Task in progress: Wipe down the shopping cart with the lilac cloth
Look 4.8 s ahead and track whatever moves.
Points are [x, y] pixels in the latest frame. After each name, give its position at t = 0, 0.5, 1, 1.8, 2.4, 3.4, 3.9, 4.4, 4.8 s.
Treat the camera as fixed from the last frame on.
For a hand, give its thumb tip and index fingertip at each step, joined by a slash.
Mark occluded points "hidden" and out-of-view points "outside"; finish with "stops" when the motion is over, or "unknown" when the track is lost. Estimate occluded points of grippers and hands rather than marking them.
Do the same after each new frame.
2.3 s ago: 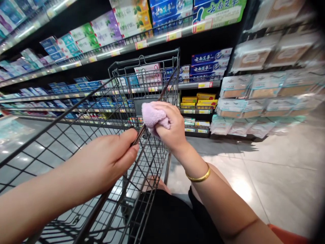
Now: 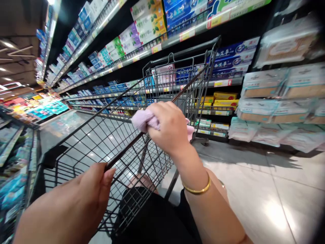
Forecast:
lilac cloth: [146, 121] [132, 124] [116, 154] [127, 159] [130, 166] [130, 162] [133, 162] [133, 151] [122, 146]
black wire shopping cart: hidden hidden [112, 138] [106, 140] [107, 140] [106, 137] [110, 138] [104, 141] [106, 139]
right hand: [148, 122]/[144, 120] [136, 126]/[131, 119] [114, 158]/[107, 159] [111, 174]/[107, 175] [112, 185]/[111, 184] [125, 171]/[125, 168] [129, 167]/[130, 165] [131, 153]/[130, 151] [123, 146]/[118, 145]

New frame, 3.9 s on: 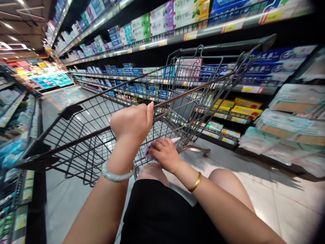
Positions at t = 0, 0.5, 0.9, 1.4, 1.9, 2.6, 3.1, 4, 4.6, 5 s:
lilac cloth: [152, 150] [159, 139] [154, 132] [159, 122] [177, 110] [162, 125] [173, 124] [171, 139] [182, 144] [170, 133]
black wire shopping cart: [142, 121] [137, 122] [139, 120] [137, 119] [141, 121] [150, 120] stops
left hand: [152, 104]/[143, 117] [146, 109]/[138, 122] [136, 115]/[128, 128] [132, 116]/[127, 129] [128, 119]/[129, 130] [134, 115]/[130, 128] [144, 111]/[145, 120] [154, 111]/[152, 119] stops
right hand: [149, 154]/[149, 152] [158, 140]/[155, 138] [156, 131]/[150, 129] [160, 121]/[155, 118] [177, 113]/[172, 106] [170, 123]/[164, 121] [176, 124]/[171, 122] [168, 141]/[165, 140] [156, 150]/[155, 150] [168, 138]/[164, 134]

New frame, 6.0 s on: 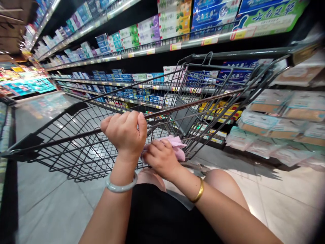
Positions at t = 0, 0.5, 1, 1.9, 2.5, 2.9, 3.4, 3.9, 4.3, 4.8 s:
lilac cloth: [171, 146] [170, 145] [167, 140] [170, 129] [168, 132] [172, 129] [187, 119] [189, 108] [218, 101] [217, 107]
right hand: [146, 152]/[146, 152] [144, 153]/[144, 153] [149, 148]/[147, 146] [170, 132]/[165, 130] [173, 132]/[167, 129] [175, 131]/[169, 127] [188, 119]/[185, 116] [192, 106]/[189, 105] [215, 99]/[212, 97] [216, 109]/[213, 102]

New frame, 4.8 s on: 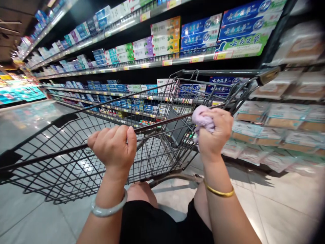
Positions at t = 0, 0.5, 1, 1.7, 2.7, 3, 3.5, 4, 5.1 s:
lilac cloth: [203, 120] [194, 124] [166, 147] [163, 150] [167, 145] [182, 134] [184, 132] [175, 136] [166, 147]
black wire shopping cart: [131, 141] [131, 141] [131, 137] [130, 133] [137, 134] [140, 134] [136, 134] [135, 134] [128, 134]
left hand: [130, 129]/[128, 139] [130, 129]/[128, 139] [124, 128]/[123, 136] [119, 127]/[117, 137] [163, 116]/[162, 120] [160, 118]/[159, 122] [156, 118]/[154, 126] stops
right hand: [203, 122]/[200, 116] [196, 130]/[192, 123] [164, 149]/[160, 148] [162, 153]/[157, 152] [165, 146]/[164, 146] [179, 138]/[174, 136] [185, 134]/[182, 131] [183, 135]/[179, 132] [167, 149]/[163, 146]

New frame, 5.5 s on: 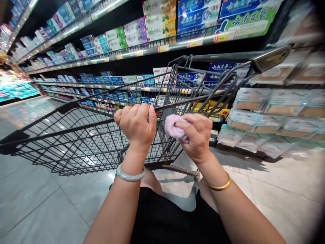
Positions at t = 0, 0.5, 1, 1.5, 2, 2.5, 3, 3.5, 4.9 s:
lilac cloth: [176, 127] [203, 117] [208, 108] [212, 101] [209, 96] [197, 114] [184, 129] [167, 138] [181, 116]
black wire shopping cart: [125, 125] [128, 125] [127, 124] [125, 123] [128, 122] [131, 125] [128, 124] [111, 124] [80, 137]
left hand: [152, 108]/[151, 115] [150, 108]/[149, 117] [147, 109]/[146, 117] [139, 111]/[139, 120] [183, 100]/[177, 106] [179, 103]/[170, 111] [172, 105]/[163, 113] [165, 105]/[158, 114] [164, 104]/[159, 113]
right hand: [181, 129]/[179, 123] [198, 117]/[199, 111] [207, 107]/[209, 100] [215, 100]/[218, 92] [220, 92]/[222, 86] [203, 113]/[201, 108] [184, 132]/[181, 127] [171, 136]/[166, 134] [187, 115]/[182, 111]

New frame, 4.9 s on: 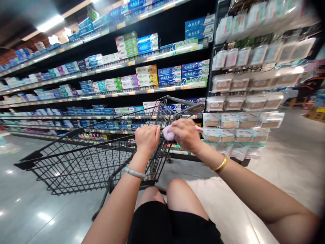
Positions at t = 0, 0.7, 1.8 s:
lilac cloth: [169, 133] [172, 126] [151, 158]
right hand: [172, 132]/[169, 130] [178, 121]/[174, 118] [156, 160]/[152, 161]

